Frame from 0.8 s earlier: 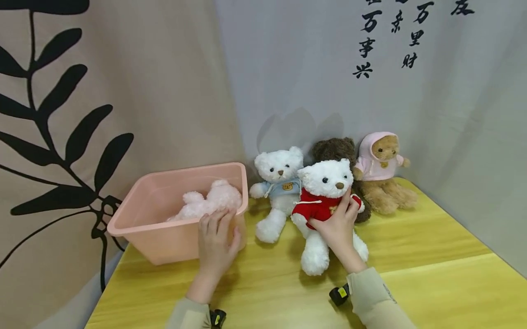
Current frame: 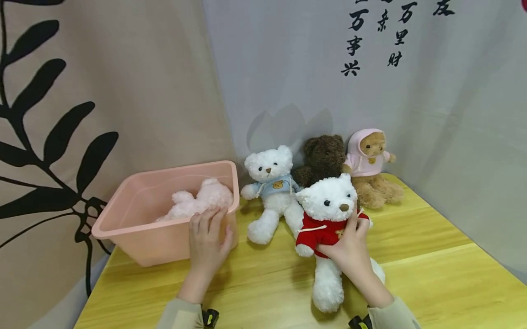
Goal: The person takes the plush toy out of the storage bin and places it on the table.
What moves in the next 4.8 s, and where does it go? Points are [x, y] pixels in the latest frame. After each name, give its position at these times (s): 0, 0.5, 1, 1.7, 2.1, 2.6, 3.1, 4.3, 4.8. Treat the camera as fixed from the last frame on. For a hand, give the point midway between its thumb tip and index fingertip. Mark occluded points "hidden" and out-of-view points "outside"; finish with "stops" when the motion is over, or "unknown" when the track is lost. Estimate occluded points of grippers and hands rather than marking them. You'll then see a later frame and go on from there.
white teddy bear in red hoodie: [329, 234] [316, 228] [318, 220] [317, 220] [313, 213] stops
right hand: [331, 222] [313, 216] [310, 209] [312, 207] [305, 203] [229, 184] [188, 162] [196, 182] [201, 187]

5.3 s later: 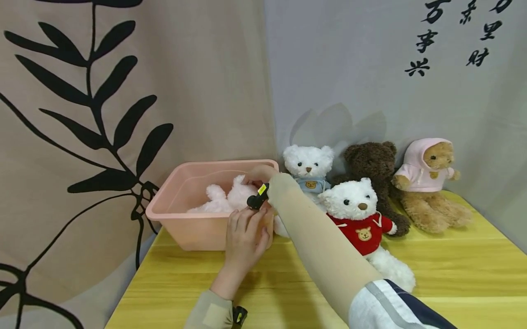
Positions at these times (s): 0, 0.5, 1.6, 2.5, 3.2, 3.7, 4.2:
pale pink plush bear: [226, 201] [210, 184] [243, 180] [241, 182] [240, 182] [236, 162] [289, 102]
right hand: [241, 183] [231, 157] [254, 141] [233, 155] [231, 155] [236, 131] [302, 65]

